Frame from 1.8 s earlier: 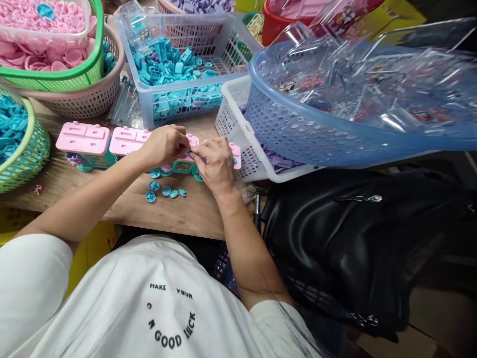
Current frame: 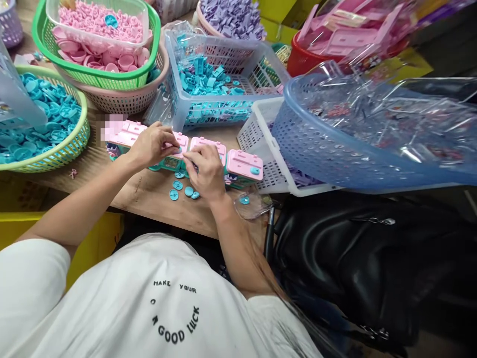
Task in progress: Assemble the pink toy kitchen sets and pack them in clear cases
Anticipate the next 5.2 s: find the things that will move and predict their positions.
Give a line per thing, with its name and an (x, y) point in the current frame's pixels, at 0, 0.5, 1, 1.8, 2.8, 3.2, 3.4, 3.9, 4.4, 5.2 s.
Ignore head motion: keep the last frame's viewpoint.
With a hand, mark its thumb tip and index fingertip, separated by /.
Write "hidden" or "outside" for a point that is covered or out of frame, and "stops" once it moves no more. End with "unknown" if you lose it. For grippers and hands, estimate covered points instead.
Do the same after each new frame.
teal round burner disc: hidden (196, 178) hidden hidden hidden hidden hidden hidden (130, 150) (130, 150)
left hand: (178, 149)/(178, 147) (196, 183)/(198, 178) (132, 139)/(139, 133) (125, 137)/(136, 126) (97, 161)/(95, 145) (76, 182)/(80, 183) (72, 170)/(77, 168) (76, 179)/(79, 178) (87, 184)/(89, 183) (160, 100)/(167, 104)
right hand: (186, 159)/(182, 161) (191, 177)/(194, 175) (131, 143)/(134, 142) (126, 136)/(127, 138) (131, 143)/(132, 145) (129, 152)/(127, 154) (124, 143)/(124, 142) (123, 157)/(117, 156) (92, 186)/(93, 186) (197, 121)/(188, 125)

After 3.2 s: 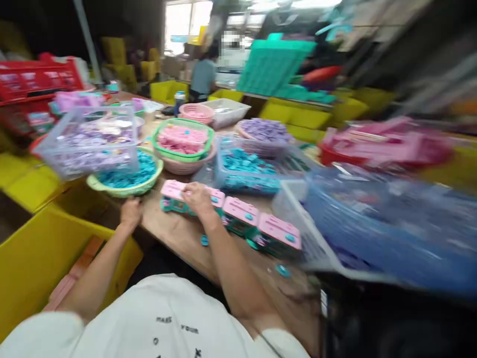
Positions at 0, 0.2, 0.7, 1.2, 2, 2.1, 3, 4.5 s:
left hand: (140, 204)/(141, 207) (144, 195)/(146, 195) (143, 202)/(143, 202) (146, 207)/(146, 208) (208, 167)/(212, 169) (182, 131)/(182, 136) (183, 131)/(182, 132) (171, 144)/(171, 140)
right hand: (180, 193)/(178, 194) (179, 187)/(178, 187) (176, 194)/(172, 194) (148, 210)/(147, 211) (231, 182)/(225, 183) (209, 143)/(203, 145) (187, 133)/(189, 130) (184, 143)/(181, 145)

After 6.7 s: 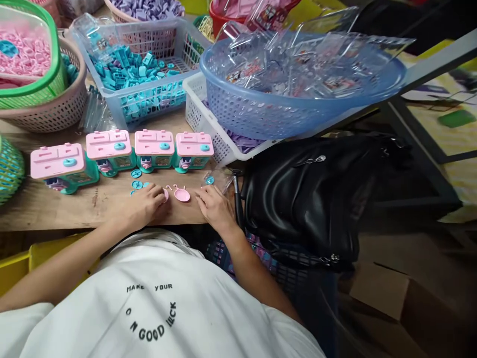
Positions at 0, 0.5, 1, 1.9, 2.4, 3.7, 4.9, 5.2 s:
pink toy sink bowl: (165, 195) (166, 197) (170, 194) (164, 197) (163, 193) (141, 199) (50, 173) (45, 172)
tiny pink toy faucet: (200, 195) (201, 196) (181, 195) (178, 195) (165, 191) (140, 197) hidden hidden
left hand: (165, 202)/(163, 204) (169, 202)/(170, 188) (179, 196)/(179, 195) (169, 204)/(164, 190) (170, 193)/(170, 194) (141, 200)/(145, 204) (40, 176)/(54, 163) (37, 177)/(50, 163)
right hand: (199, 196)/(193, 194) (197, 200)/(196, 204) (186, 195)/(184, 195) (177, 197)/(174, 199) (171, 195)/(166, 194) (143, 206)/(135, 198) (53, 184)/(62, 186) (53, 183)/(62, 186)

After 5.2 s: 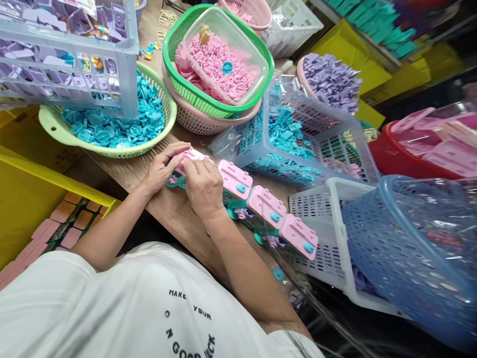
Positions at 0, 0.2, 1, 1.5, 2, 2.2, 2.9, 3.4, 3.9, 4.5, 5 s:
pink toy sink bowl: (188, 155) (185, 162) (188, 165) (185, 169) (184, 170) (182, 169) (185, 161) (188, 155) stops
pink toy sink bowl: hidden hidden (237, 264) (237, 264) (237, 264) (237, 264) (237, 264) (245, 261) (252, 259) (266, 254) (260, 244)
tiny pink toy faucet: (245, 253) (245, 253) (245, 253) (245, 253) (245, 253) (245, 253) hidden hidden (291, 262) (272, 253) (265, 249)
left hand: (183, 156)/(193, 149) (173, 153)/(192, 152) (171, 157)/(193, 155) (171, 159)/(192, 159) (171, 159)/(193, 160) (171, 159)/(192, 160) (181, 155)/(191, 157) (226, 211)/(238, 204) (257, 258)/(254, 251) (293, 267)/(266, 256) (282, 253)/(261, 246)
right hand: (185, 167)/(182, 170) (190, 169)/(186, 168) (189, 171)/(187, 170) (188, 176)/(185, 178) (184, 178)/(182, 178) (183, 177)/(181, 180) (178, 169)/(176, 165) (245, 237)/(244, 237) (303, 266)/(295, 264) (281, 254)/(273, 248) (268, 254)/(262, 248)

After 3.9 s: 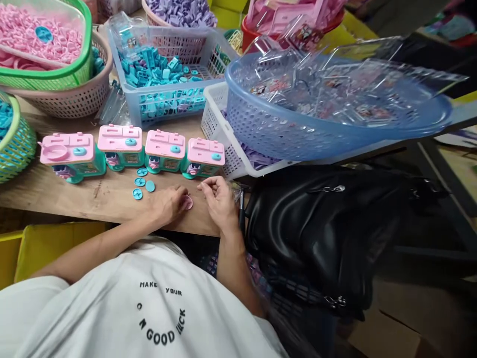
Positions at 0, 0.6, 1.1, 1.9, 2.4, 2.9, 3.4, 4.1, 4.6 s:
pink toy sink bowl: (187, 203) (178, 192) (171, 188) (174, 190) (173, 194) (150, 178) (122, 159) (113, 138) (112, 138)
tiny pink toy faucet: (200, 186) (185, 188) (179, 189) (176, 188) (174, 192) hidden hidden hidden hidden
left hand: (186, 200)/(185, 196) (183, 189)/(178, 194) (175, 184)/(172, 188) (174, 190)/(173, 196) (172, 194)/(172, 197) (167, 197)/(168, 196) (123, 154)/(125, 164) (104, 152)/(115, 143) (105, 155)/(114, 142)
right hand: (202, 183)/(202, 185) (185, 185)/(184, 184) (177, 191)/(174, 190) (182, 192)/(179, 193) (179, 194)/(174, 194) (173, 192)/(169, 195) (127, 164)/(129, 166) (113, 147)/(114, 149) (113, 149)/(112, 148)

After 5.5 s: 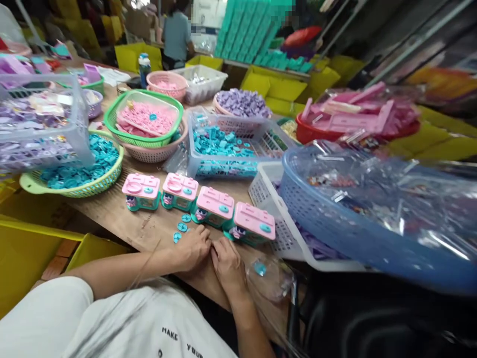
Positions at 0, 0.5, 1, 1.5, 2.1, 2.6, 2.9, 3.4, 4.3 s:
pink toy sink bowl: hidden hidden hidden hidden hidden hidden (203, 259) (203, 249) (208, 245)
pink toy sink bowl: hidden hidden hidden hidden (192, 223) hidden hidden hidden (251, 258)
tiny pink toy faucet: hidden (207, 244) (207, 244) (207, 244) (207, 244) (211, 242) (214, 240) (221, 246) (211, 243)
left hand: (206, 250)/(204, 249) (148, 149)/(148, 147) (137, 139)/(138, 140) (134, 142)/(133, 139) (145, 131)/(147, 120) (227, 261)/(224, 255) (207, 257)/(206, 260) (211, 243)/(200, 243) (207, 245)/(206, 250)
right hand: (215, 246)/(210, 252) (152, 147)/(146, 150) (134, 141)/(136, 138) (141, 140)/(142, 139) (197, 217)/(194, 220) (250, 260)/(245, 255) (220, 244)/(217, 242) (222, 242)/(220, 247) (217, 248)/(216, 251)

